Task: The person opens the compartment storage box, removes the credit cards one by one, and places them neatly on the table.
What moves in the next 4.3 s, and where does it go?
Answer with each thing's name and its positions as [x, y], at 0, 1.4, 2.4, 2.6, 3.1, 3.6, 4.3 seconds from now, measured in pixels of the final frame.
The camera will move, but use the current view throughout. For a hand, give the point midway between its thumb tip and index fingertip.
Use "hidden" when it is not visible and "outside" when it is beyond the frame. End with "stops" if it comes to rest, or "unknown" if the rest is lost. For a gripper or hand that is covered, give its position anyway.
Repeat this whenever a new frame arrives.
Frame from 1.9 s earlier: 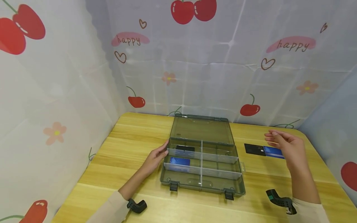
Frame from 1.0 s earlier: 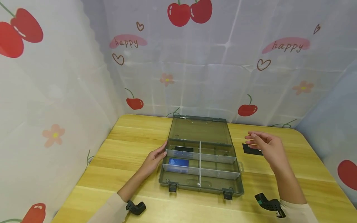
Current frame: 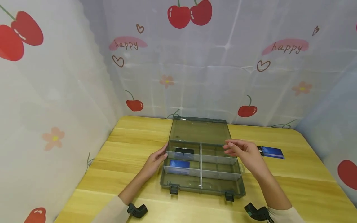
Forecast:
right hand: [227, 143] [197, 151] [191, 155] stops

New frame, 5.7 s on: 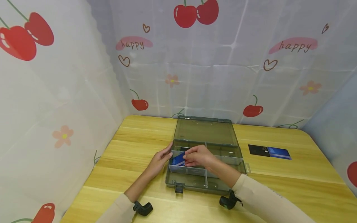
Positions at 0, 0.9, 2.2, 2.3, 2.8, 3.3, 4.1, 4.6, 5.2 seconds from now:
blue credit card: [178, 161] [182, 160] [190, 157] [190, 157] [195, 158] [203, 156] [212, 157] [216, 154] [221, 152]
right hand: [186, 156] [189, 156] [200, 153] [200, 153] [206, 154] [214, 153] [224, 153] [228, 151] [233, 150]

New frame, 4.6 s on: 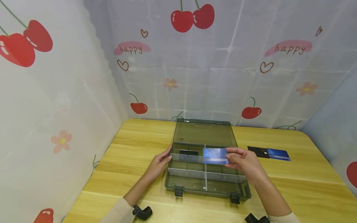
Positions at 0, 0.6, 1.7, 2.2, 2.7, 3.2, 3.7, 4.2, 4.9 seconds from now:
blue credit card: [215, 156] [220, 154] [228, 151] [232, 150] [237, 148] [242, 147] [246, 147] [249, 146] [256, 145]
right hand: [227, 153] [232, 152] [239, 148] [244, 147] [249, 145] [255, 145] [259, 145] [263, 145] [269, 145]

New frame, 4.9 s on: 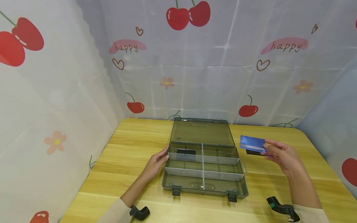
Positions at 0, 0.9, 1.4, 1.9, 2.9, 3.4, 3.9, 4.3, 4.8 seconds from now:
blue credit card: [253, 144] [257, 147] [260, 148] [261, 152] [262, 159] stops
right hand: [266, 143] [269, 145] [271, 148] [272, 151] [271, 158] [270, 159] [270, 160] [271, 160] [273, 159]

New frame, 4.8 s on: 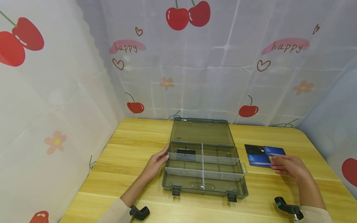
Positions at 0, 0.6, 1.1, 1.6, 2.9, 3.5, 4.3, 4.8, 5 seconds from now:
right hand: [273, 159] [276, 158] [276, 156] [275, 147] [259, 167] [262, 168] [262, 161] [255, 150] [247, 149]

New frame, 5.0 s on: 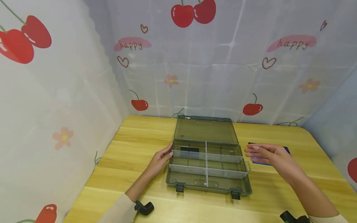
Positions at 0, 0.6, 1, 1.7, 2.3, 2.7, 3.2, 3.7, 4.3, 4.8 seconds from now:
black credit card: [190, 152] [190, 152] [190, 152] [190, 152] [190, 152] [190, 152] [190, 152] [186, 151] [184, 151] [182, 150]
right hand: [252, 147] [232, 143] [221, 144] [207, 141] [200, 139] [198, 139] [197, 141] stops

